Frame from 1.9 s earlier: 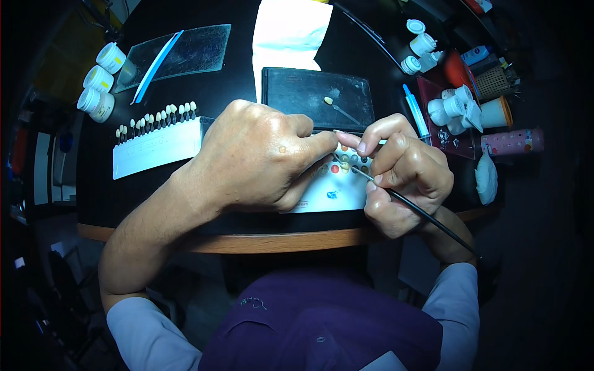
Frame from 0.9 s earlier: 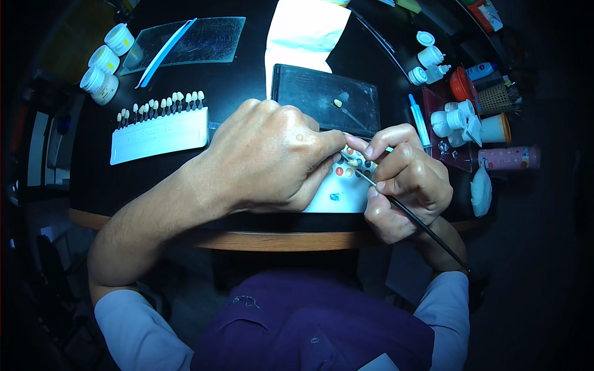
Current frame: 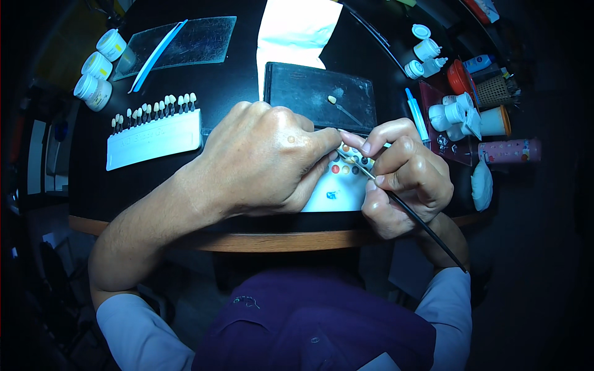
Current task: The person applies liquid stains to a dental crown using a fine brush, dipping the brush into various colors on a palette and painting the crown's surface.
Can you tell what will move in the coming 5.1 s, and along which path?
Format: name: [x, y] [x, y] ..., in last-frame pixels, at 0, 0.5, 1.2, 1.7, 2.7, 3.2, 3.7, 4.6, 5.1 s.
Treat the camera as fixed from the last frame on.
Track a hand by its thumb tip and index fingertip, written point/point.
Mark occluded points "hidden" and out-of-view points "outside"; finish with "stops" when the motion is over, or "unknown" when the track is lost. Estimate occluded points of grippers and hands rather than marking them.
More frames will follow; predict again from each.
left hand: [324, 150]/[332, 142] [326, 150]/[334, 141] [322, 150]/[339, 133] [331, 156]/[333, 140] [326, 154]/[344, 137] [331, 156]/[334, 142] [332, 156]/[336, 141] [315, 149]/[343, 136] [320, 148]/[346, 133]
right hand: [369, 181]/[384, 185] [369, 182]/[385, 185] [375, 182]/[389, 184] [378, 183]/[393, 187] [384, 190]/[398, 192] [381, 187]/[392, 188] stops

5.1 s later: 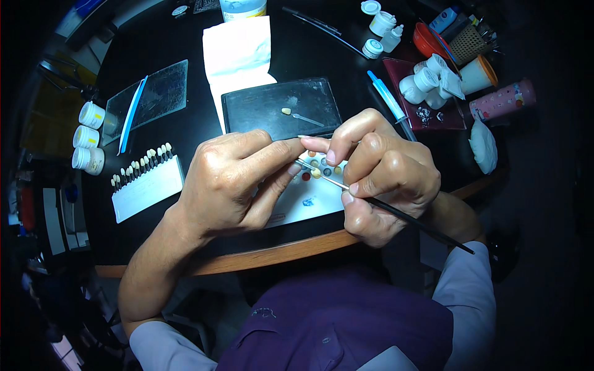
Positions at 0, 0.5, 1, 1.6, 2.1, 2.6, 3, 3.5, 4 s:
fine black-handled brush: [399, 213] [402, 202] [402, 205] [403, 206] [400, 202] [400, 203] [403, 201] [397, 185] [391, 195]
dental crown on metal holder: [315, 173] [314, 172] [314, 173] [315, 172] [317, 170] [318, 170] [313, 163] [286, 134] [299, 150]
left hand: [284, 162]/[302, 141] [281, 163]/[304, 141] [282, 162]/[303, 139] [285, 163]/[302, 145] [281, 162]/[305, 143] [283, 163]/[303, 146] [280, 160]/[302, 142] [267, 130]/[281, 114] [275, 147]/[293, 126]
right hand: [349, 189]/[357, 190] [352, 175]/[363, 182] [350, 180]/[364, 183] [353, 183]/[363, 185] [353, 182]/[361, 182] [353, 184]/[361, 184] [361, 184]/[367, 183] [342, 160]/[349, 159] [339, 168]/[349, 172]

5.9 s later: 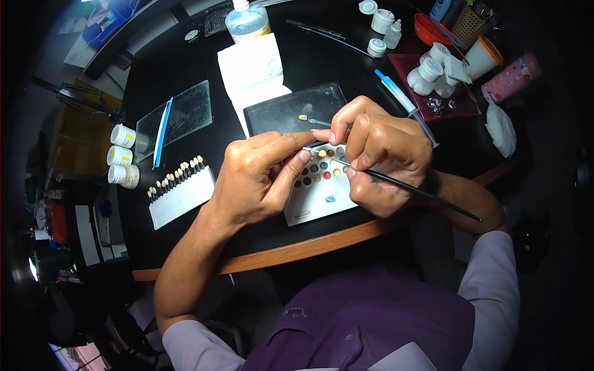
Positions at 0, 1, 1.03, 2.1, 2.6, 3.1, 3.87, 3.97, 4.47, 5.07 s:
fine black-handled brush: [407, 187] [372, 203] [376, 205] [411, 182] stops
dental crown on metal holder: [321, 154] [313, 149] [314, 149] [325, 162] [325, 162] [328, 166] stops
left hand: [298, 152]/[310, 136] [304, 152]/[312, 135] [303, 151]/[312, 134] [305, 157]/[322, 137] [305, 158]/[322, 138] [307, 162]/[319, 143] stops
right hand: [358, 165]/[364, 167] [328, 197]/[322, 195] [332, 196]/[327, 194] [361, 166]/[370, 172] [364, 165]/[369, 171] [370, 168]/[376, 172] [364, 169]/[372, 174] stops

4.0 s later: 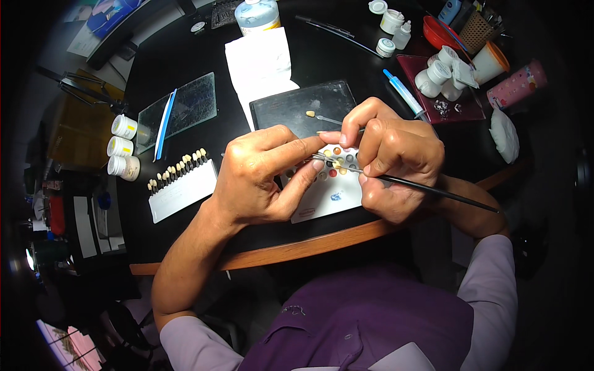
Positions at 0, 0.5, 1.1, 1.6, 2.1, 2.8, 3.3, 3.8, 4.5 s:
fine black-handled brush: [420, 186] [420, 186] [421, 187] [421, 186] [416, 169] [418, 172] stops

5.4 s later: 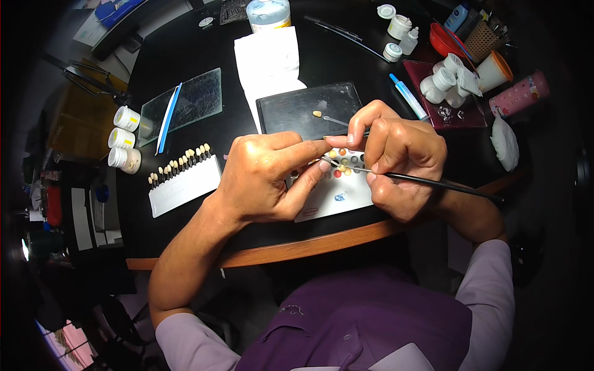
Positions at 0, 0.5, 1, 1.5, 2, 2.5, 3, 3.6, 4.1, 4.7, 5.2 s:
fine black-handled brush: [425, 182] [425, 181] [426, 181] [425, 180] [425, 143] [388, 110] [391, 134] [386, 143] [381, 114] [394, 112] [400, 111]
dental crown on metal holder: [341, 168] [341, 168] [341, 168] [341, 167] [302, 122] [302, 107] [326, 116] [311, 110] [300, 93] [286, 88] [293, 104]
tooth shade tab with metal stem: [331, 119] [331, 119] [331, 119] [331, 119] [331, 119] [331, 119] [331, 119] [329, 110] [318, 94] [309, 100] [316, 109]
left hand: [319, 163]/[331, 146] [319, 162]/[331, 145] [319, 163]/[331, 146] [319, 162]/[332, 146] [283, 123]/[289, 110] [294, 117]/[291, 100] [318, 118]/[312, 105] [304, 111]/[305, 105] [282, 105]/[285, 85] [289, 108]/[287, 88] [261, 113]/[276, 95]
right hand: [378, 169]/[387, 171] [378, 172]/[388, 172] [380, 172]/[389, 173] [377, 172]/[388, 173] [373, 125]/[379, 125] [350, 84]/[348, 91] [347, 103]/[344, 104] [340, 117]/[339, 106] [333, 93]/[331, 89] [328, 100]/[332, 95] [335, 103]/[338, 97]

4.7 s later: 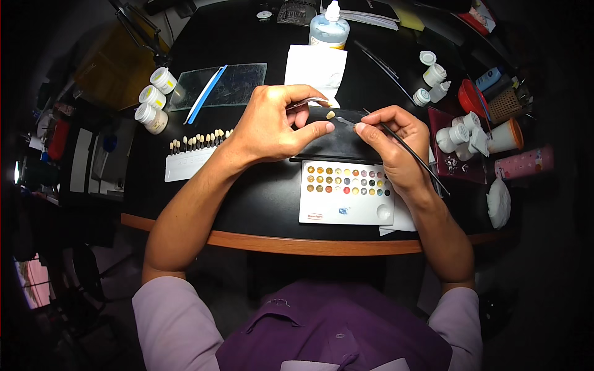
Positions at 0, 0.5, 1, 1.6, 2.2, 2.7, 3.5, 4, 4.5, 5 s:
fine black-handled brush: [409, 151] [416, 152] [409, 160] [408, 160] [408, 159] [409, 159] [408, 164] [406, 165] [393, 169] [397, 162]
dental crown on metal holder: [325, 103] [326, 118] [317, 147] [318, 150] [318, 150] [318, 151] [312, 153] [321, 151] stops
tooth shade tab with metal stem: [343, 121] [346, 130] [335, 150] [334, 152] [334, 151] [335, 150] [343, 141] stops
left hand: [322, 121]/[325, 103] [297, 118]/[313, 105] [293, 133]/[305, 129] [294, 135]/[307, 130] [293, 135]/[304, 131] [293, 137]/[305, 130] [290, 138]/[297, 131] [296, 135]/[290, 133] [294, 135]/[283, 132] [296, 137]/[284, 133]
right hand: [358, 125]/[362, 121] [362, 129]/[367, 125] [356, 142]/[361, 137] [356, 145]/[361, 138] unknown

